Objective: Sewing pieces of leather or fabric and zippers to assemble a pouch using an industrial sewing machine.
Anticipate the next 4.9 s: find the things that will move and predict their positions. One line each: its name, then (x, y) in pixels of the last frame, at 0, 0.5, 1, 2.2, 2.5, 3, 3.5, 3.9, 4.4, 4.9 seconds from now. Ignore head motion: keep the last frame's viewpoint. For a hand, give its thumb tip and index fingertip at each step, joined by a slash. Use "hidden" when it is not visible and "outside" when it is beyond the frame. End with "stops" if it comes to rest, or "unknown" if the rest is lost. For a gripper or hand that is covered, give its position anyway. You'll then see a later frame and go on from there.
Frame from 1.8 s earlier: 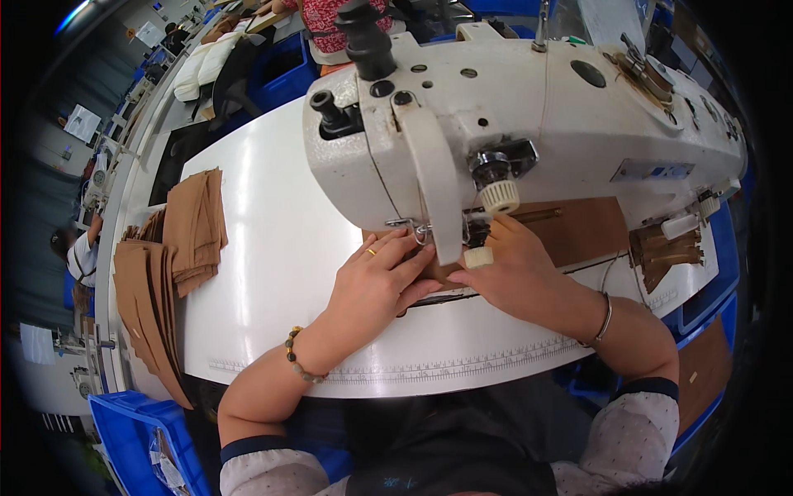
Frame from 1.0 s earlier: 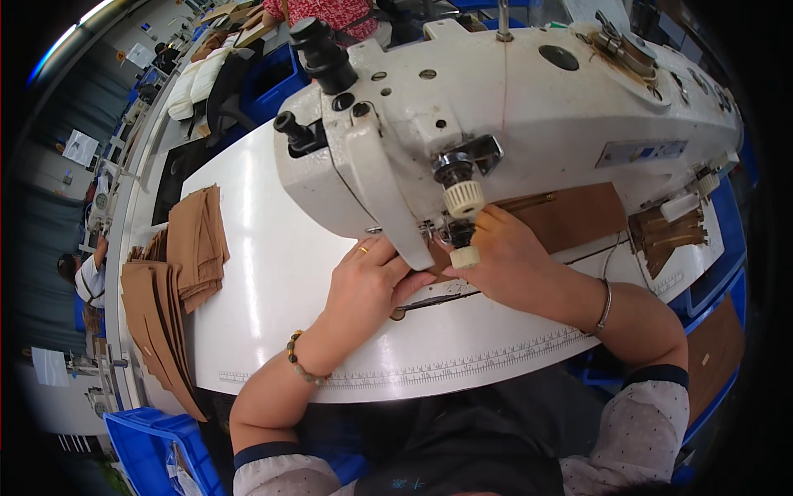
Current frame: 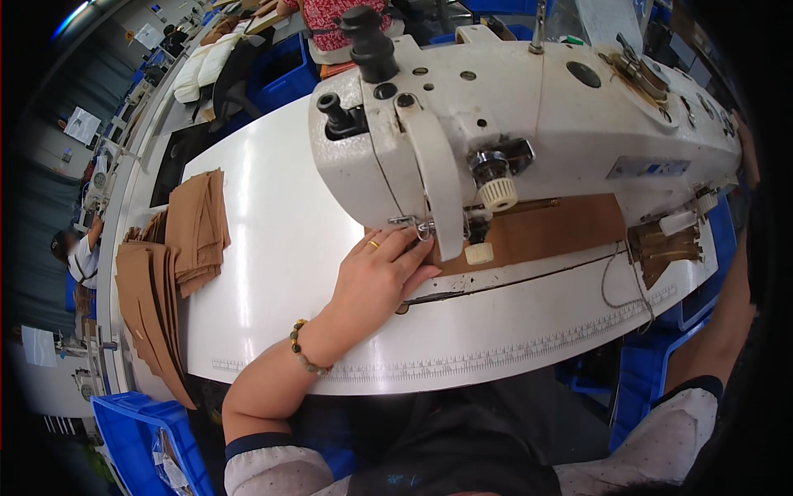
brown fabric panel with gold zipper: (530, 228) (528, 229) (526, 229) (497, 301) (493, 299) (490, 298) (489, 304) (513, 286) (516, 285) (512, 291)
left hand: (433, 275)/(425, 245) (430, 274)/(421, 254) (427, 271)/(415, 250) (439, 378)/(438, 362) (425, 380)/(427, 362) (446, 381)/(452, 367) (437, 391)/(452, 374) (460, 392)/(457, 378) (459, 396)/(454, 379) (455, 397)/(453, 384)

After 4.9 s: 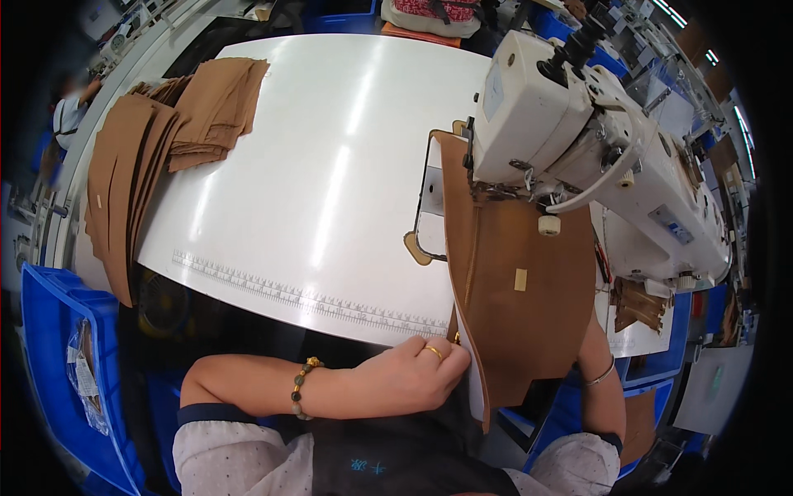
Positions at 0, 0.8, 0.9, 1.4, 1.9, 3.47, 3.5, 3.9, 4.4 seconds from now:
brown fabric panel with gold zipper: (513, 285) (486, 293) (488, 292) (490, 289) (482, 296) (485, 293) (485, 293) (483, 294) (481, 286)
left hand: (436, 369)/(437, 354) (395, 374)/(403, 363) (385, 365)/(396, 354) (430, 327)/(445, 263) (437, 311)/(459, 218) (443, 312)/(461, 226) (443, 311)/(461, 225) (447, 312)/(463, 222) (446, 302)/(462, 221)
right hand: (534, 303)/(537, 278) (462, 374)/(448, 339) (461, 374)/(449, 339) (467, 352)/(464, 322) (462, 330)/(472, 263) (471, 303)/(485, 243) (471, 303)/(485, 242) stops

